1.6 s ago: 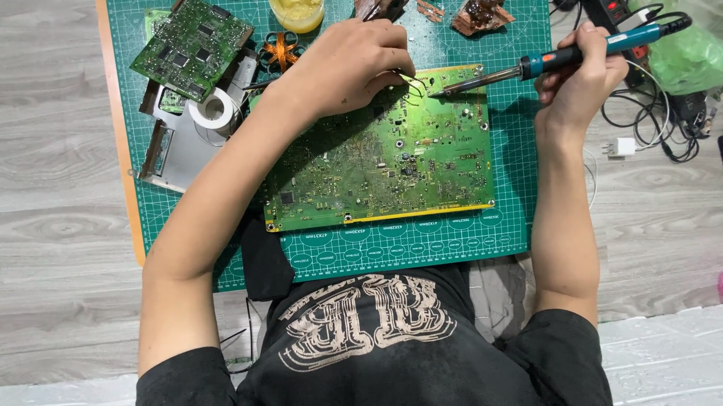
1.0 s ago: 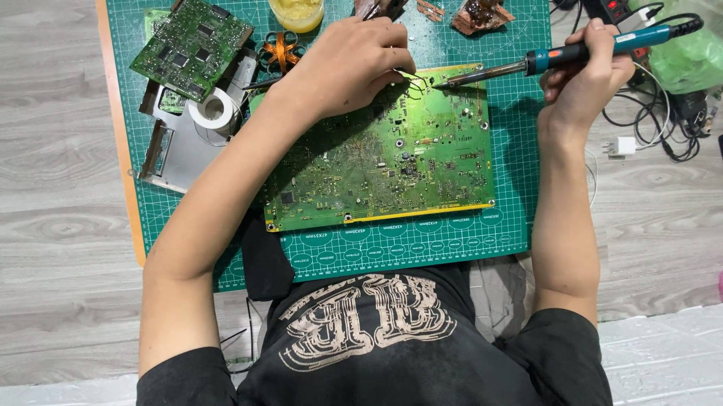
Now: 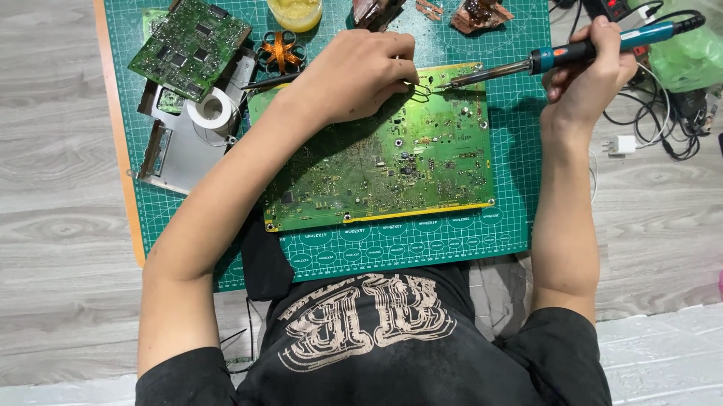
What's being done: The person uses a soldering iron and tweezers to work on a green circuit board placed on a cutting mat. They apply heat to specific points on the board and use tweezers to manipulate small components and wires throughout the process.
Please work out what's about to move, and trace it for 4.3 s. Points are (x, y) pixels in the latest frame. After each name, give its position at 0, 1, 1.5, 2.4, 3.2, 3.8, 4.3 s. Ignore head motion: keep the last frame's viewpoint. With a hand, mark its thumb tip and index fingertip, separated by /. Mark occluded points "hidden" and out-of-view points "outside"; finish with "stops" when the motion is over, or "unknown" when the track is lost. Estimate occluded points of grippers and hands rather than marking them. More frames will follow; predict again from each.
curved metal tweezers: (410, 86) (410, 87) (411, 88) (372, 56) (391, 34) (377, 11) (365, 12)
left hand: (411, 85)/(408, 77) (410, 82)/(406, 79) (408, 79)/(400, 81) (355, 48)/(363, 52) (385, 30)/(391, 20) (379, 49)/(362, 37) (355, 42)/(345, 68)
right hand: (601, 24)/(581, 49) (602, 25)/(583, 49) (603, 24)/(581, 50) (604, 24)/(583, 49) (617, 22)/(588, 43) (613, 22)/(587, 44) (609, 22)/(585, 43)

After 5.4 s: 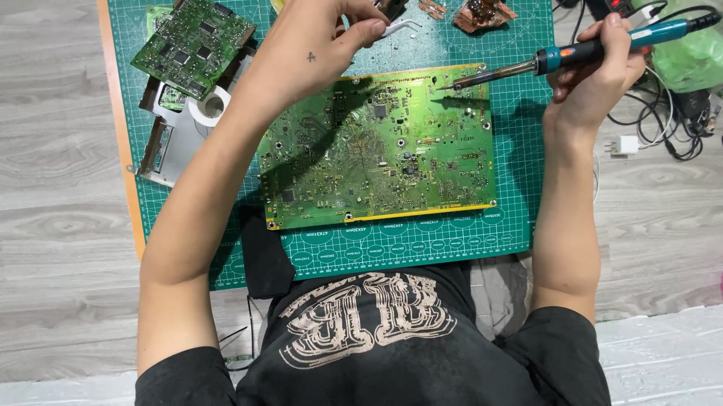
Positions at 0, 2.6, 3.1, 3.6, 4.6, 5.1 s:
curved metal tweezers: (391, 28) hidden hidden hidden (333, 24) (356, 18)

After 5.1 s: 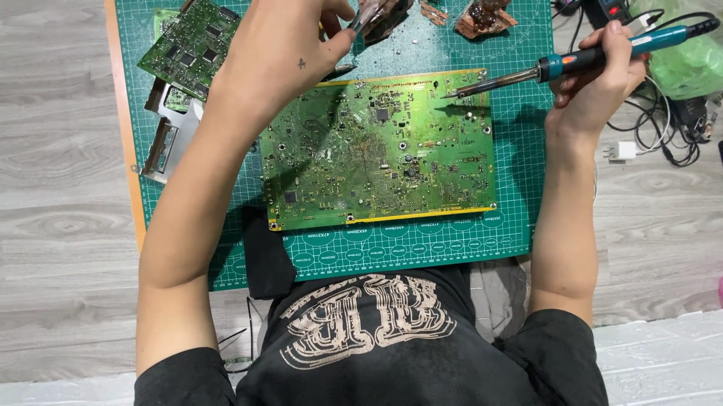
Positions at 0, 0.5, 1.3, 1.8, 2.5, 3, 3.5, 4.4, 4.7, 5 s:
curved metal tweezers: (360, 23) (378, 66) (377, 78) (376, 79) stops
left hand: (342, 37)/(344, 22) (369, 72)/(373, 64) (361, 79)/(369, 79) (360, 81)/(366, 80) stops
right hand: (615, 27)/(591, 52) (611, 28)/(588, 53) (595, 27)/(576, 54) stops

